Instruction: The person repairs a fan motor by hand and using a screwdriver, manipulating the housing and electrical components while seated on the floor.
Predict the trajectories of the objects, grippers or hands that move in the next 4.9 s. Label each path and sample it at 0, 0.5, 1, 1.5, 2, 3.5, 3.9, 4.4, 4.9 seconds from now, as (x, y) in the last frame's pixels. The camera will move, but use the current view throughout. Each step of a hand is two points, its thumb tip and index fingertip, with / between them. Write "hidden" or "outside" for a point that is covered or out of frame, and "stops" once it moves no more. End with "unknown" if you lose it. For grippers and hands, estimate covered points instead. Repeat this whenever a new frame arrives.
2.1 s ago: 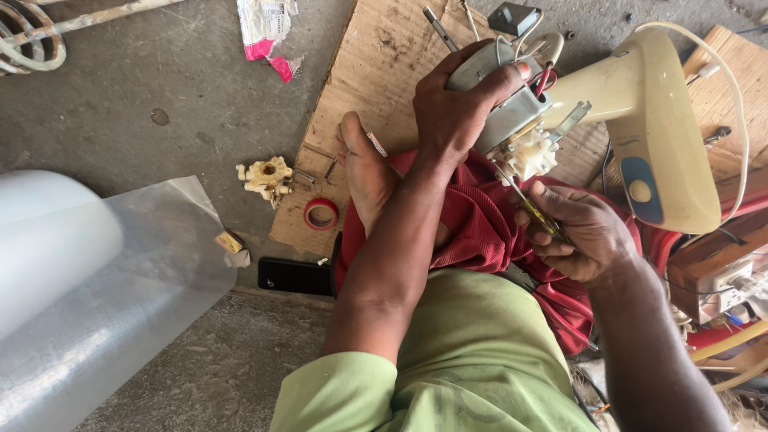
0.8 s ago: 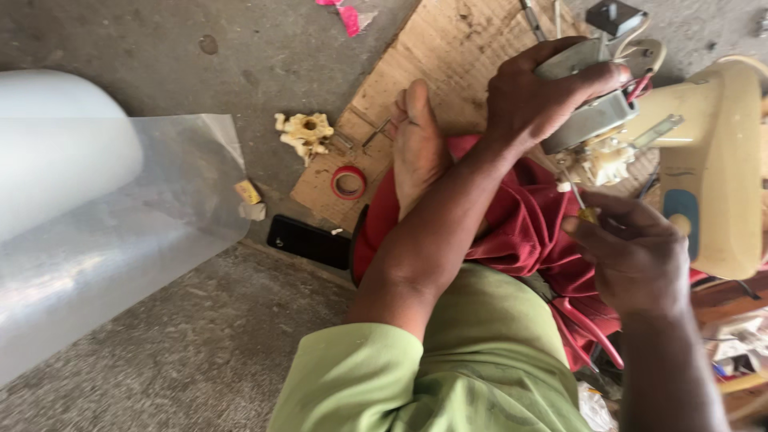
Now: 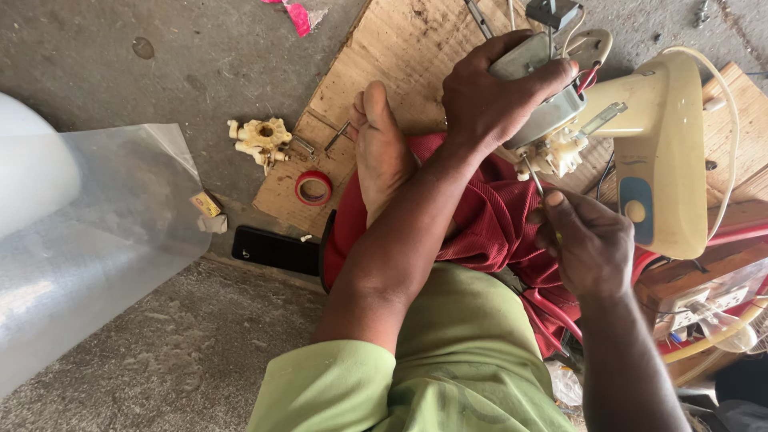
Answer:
grey metal fan motor with cream gearbox: (540, 96) (535, 96) (532, 105) (532, 103) (524, 87) (508, 85) (493, 75) (501, 83) (510, 92)
yellow-handled screwdriver: (547, 204) (547, 210) (535, 217) (538, 210) (572, 146) (592, 144) hidden hidden hidden
left hand: (565, 68)/(533, 42) (561, 69)/(536, 44) (553, 73)/(541, 45) (556, 72)/(545, 45) (522, 38)/(508, 45) (486, 37)/(464, 30) (483, 42)/(457, 25) (488, 73)/(476, 33) (498, 48)/(520, 48)
right hand: (556, 198)/(544, 195) (559, 187)/(540, 198) (548, 192)/(523, 205) (529, 214)/(527, 194) (587, 163)/(599, 151) (584, 76)/(583, 96) (563, 63)/(561, 87) (558, 55)/(563, 76) (532, 56)/(534, 84)

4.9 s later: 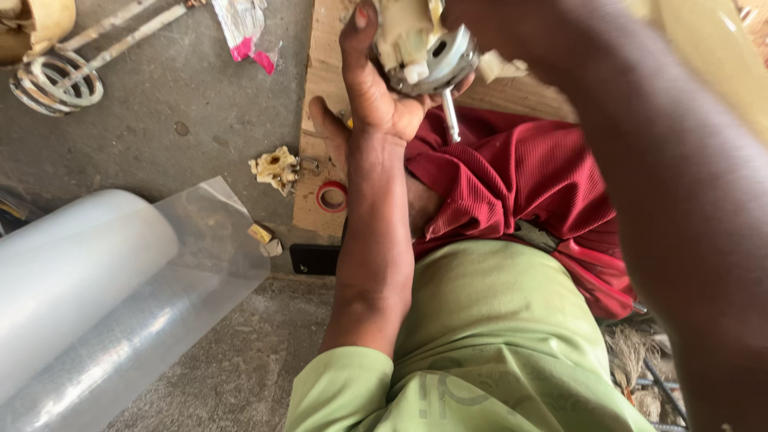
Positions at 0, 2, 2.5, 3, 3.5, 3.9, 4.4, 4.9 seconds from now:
grey metal fan motor with cream gearbox: (420, 50) (435, 56) (449, 59) (437, 70) (438, 53) (441, 54) (446, 48) (444, 55)
yellow-handled screwdriver: hidden hidden (545, 45) (525, 50) (539, 73) (529, 100) (510, 95) (510, 92)
left hand: (360, 22)/(427, 1) (369, 33)/(417, 18) (428, 46)/(437, 21) (437, 43)/(452, 35) (470, 62)/(417, 2) (482, 85)/(426, 11) (486, 89)/(422, 2) (489, 89)/(421, 2)

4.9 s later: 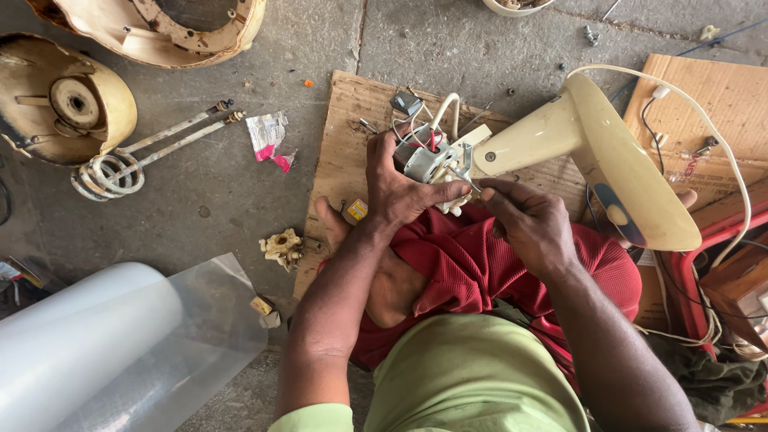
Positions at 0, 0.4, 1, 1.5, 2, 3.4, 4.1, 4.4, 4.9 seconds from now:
yellow-handled screwdriver: (482, 191) (484, 194) (484, 187) (485, 185) (491, 183) (472, 223) (467, 223) (463, 223) (465, 213)
right hand: (487, 195)/(482, 185) (488, 194)/(480, 186) (478, 196)/(484, 187) (478, 195)/(488, 177) (498, 193)/(499, 183) (462, 228)/(467, 212) (456, 224)/(461, 212) (459, 218)/(462, 225) (470, 215)/(472, 211)

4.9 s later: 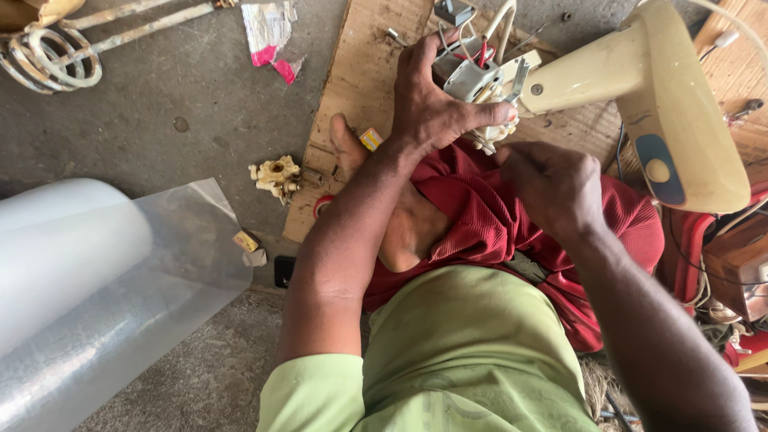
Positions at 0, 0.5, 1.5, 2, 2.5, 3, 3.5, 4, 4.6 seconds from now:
grey metal fan motor with cream gearbox: (473, 82) (472, 77) (466, 77) (471, 74) (473, 61) (459, 52) stops
yellow-handled screwdriver: (498, 154) (508, 168) (509, 165) (502, 151) (521, 127) (533, 88) stops
left hand: (507, 111)/(453, 30) (509, 108)/(454, 27) (507, 103)/(452, 25) (509, 103)/(456, 22) (507, 82)/(437, 12) (482, 57)/(436, 1) (484, 63)/(431, 0) (483, 63)/(433, 2) (481, 56)/(438, 1)
right hand: (505, 156)/(505, 152) (500, 150)/(498, 169) (493, 144)/(486, 160) (502, 147)/(503, 153) (477, 143)/(525, 72) (490, 114)/(498, 72) (491, 106)/(498, 65) (484, 107)/(493, 64) (483, 100)/(492, 61)

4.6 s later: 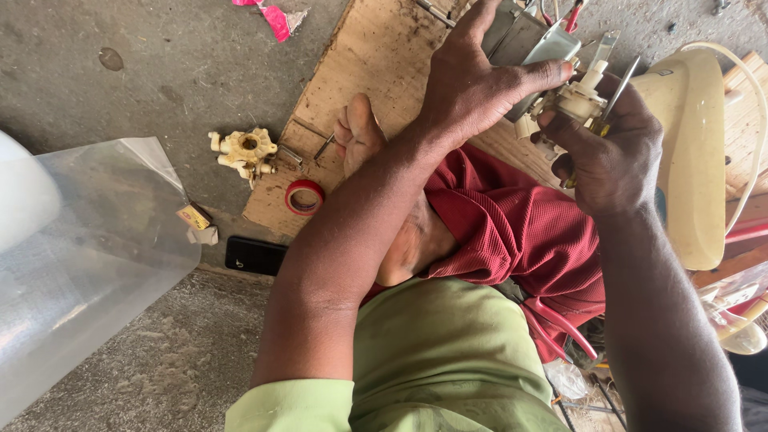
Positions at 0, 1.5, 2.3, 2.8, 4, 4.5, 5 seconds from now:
grey metal fan motor with cream gearbox: (534, 55) (525, 74) (538, 79) (545, 82) (548, 68) stops
yellow-handled screwdriver: (605, 120) (610, 160) (568, 135) (576, 136) (580, 132) (583, 142) (581, 131)
left hand: (564, 71)/outside (572, 71)/(555, 80) (580, 72)/(554, 70) (581, 85)/(566, 72) (575, 88)/(551, 62) (592, 96)/(564, 65) (591, 100)/(549, 61)
right hand: (548, 118)/(566, 78) (614, 163)/(620, 143) (573, 141)/(573, 127) (590, 129)/(576, 123) (574, 135)/(576, 122) (560, 157)/(575, 127) (587, 128)/(591, 113)

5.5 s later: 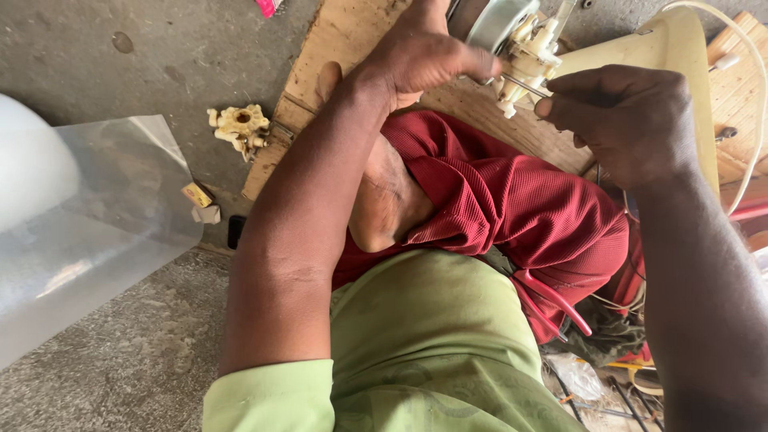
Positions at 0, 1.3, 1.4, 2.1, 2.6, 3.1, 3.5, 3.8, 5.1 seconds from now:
grey metal fan motor with cream gearbox: (502, 29) (505, 34) (511, 33) (505, 28) (504, 23) (473, 59) (460, 63) (451, 59) (453, 45)
yellow-handled screwdriver: (547, 97) (546, 101) (548, 99) (545, 108) (549, 115) (509, 137) (488, 149) (487, 148) (464, 131)
left hand: (511, 67)/outside (531, 50)/(503, 9) (531, 51)/(500, 22) (523, 50)/(503, 24) (550, 50)/(501, 1) (512, 103)/outside (501, 105)/outside (447, 119)/outside (466, 105)/outside
right hand: (547, 109)/(560, 93) (550, 112)/(550, 95) (538, 107)/(558, 85) (557, 94)/(546, 107) (551, 88)/(550, 119) (513, 116)/(504, 121) (495, 123)/(490, 143) (496, 121)/(486, 140) (478, 113)/(466, 118)

